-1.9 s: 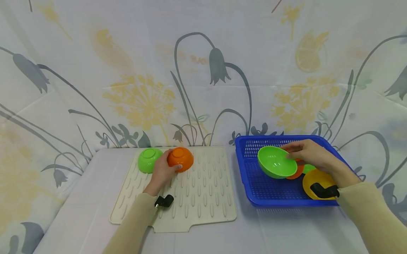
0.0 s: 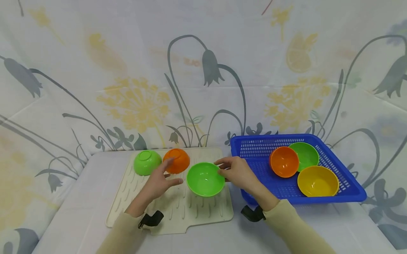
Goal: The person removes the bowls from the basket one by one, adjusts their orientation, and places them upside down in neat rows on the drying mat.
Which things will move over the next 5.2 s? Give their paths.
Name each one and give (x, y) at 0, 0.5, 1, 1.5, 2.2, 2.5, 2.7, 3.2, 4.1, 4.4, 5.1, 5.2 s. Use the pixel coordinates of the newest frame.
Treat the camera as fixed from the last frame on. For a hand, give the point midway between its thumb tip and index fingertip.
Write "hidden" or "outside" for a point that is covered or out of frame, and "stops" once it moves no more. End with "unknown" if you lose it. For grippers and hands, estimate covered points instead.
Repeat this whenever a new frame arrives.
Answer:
green plastic bowl: (205, 179) (204, 179) (205, 179) (205, 176) (203, 175) (201, 178) (201, 178) (200, 177) (198, 178) (197, 177) (199, 174) (200, 172)
left hand: (181, 168) (198, 179) (199, 178) (196, 177) (194, 177) (193, 180) (195, 182) (193, 177) (193, 179) (193, 179) (197, 174) (199, 171)
right hand: (218, 167) (217, 168) (217, 168) (219, 165) (215, 168) (213, 166) (212, 166) (211, 164) (211, 165) (209, 168) stops

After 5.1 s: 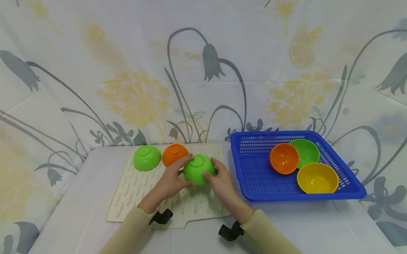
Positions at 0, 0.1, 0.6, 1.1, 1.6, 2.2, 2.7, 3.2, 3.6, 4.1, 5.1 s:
green plastic bowl: (199, 170) (199, 168) (203, 161) (205, 156) stops
left hand: (197, 170) (198, 168) (204, 160) (206, 154) stops
right hand: (209, 164) (209, 164) (213, 159) (214, 154) (215, 153) (215, 153) (212, 149) (210, 139) (228, 128) (262, 120) (288, 143)

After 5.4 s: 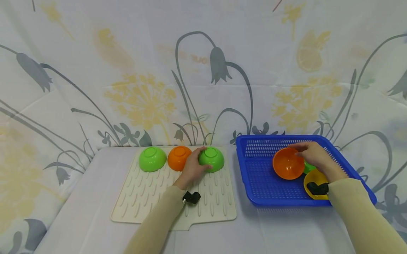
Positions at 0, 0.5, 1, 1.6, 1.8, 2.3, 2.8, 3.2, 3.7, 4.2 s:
orange plastic bowl: (289, 163) (286, 162) (282, 156) (273, 155) (269, 154) (260, 161) (251, 168) (241, 174) (227, 180) (218, 182)
right hand: (294, 151) (294, 150) (292, 148) (282, 146) (279, 147) (270, 152) (262, 158) (252, 163) (239, 168) (232, 168)

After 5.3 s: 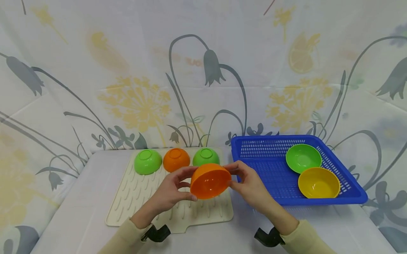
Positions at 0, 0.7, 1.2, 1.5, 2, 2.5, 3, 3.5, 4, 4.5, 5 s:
orange plastic bowl: (211, 181) (206, 181) (206, 183) (206, 184) (205, 186) (197, 186) (181, 188) (157, 186) (142, 186) (137, 189) (137, 189)
left hand: (201, 181) (199, 184) (201, 185) (200, 182) (201, 184) (195, 181) (179, 186) (157, 184) (142, 183) (140, 185) (139, 185)
right hand: (226, 175) (219, 175) (218, 177) (218, 177) (217, 178) (210, 180) (192, 182) (170, 184) (155, 184) (150, 190) (151, 189)

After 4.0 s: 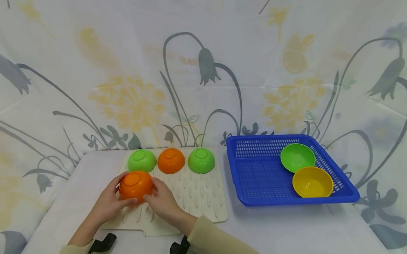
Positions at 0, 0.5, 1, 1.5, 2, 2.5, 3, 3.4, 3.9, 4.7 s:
right hand: (149, 185) (144, 191) (145, 191) (148, 189) (164, 178) (203, 163) (270, 141) (292, 142) (302, 162) (311, 168)

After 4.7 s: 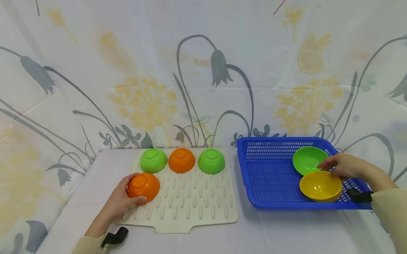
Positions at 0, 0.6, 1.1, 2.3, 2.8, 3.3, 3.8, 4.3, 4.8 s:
yellow plastic bowl: (321, 186) (313, 178) (304, 168) (276, 173) (262, 179) (247, 185) (224, 189) (209, 187) (207, 184)
left hand: (145, 185) (145, 185) (145, 186) (145, 185) (145, 184) (154, 176) (175, 178) (198, 186) (201, 183)
right hand: (325, 172) (320, 167) (314, 159) (287, 161) (273, 167) (258, 172) (237, 175) (224, 175) (222, 173)

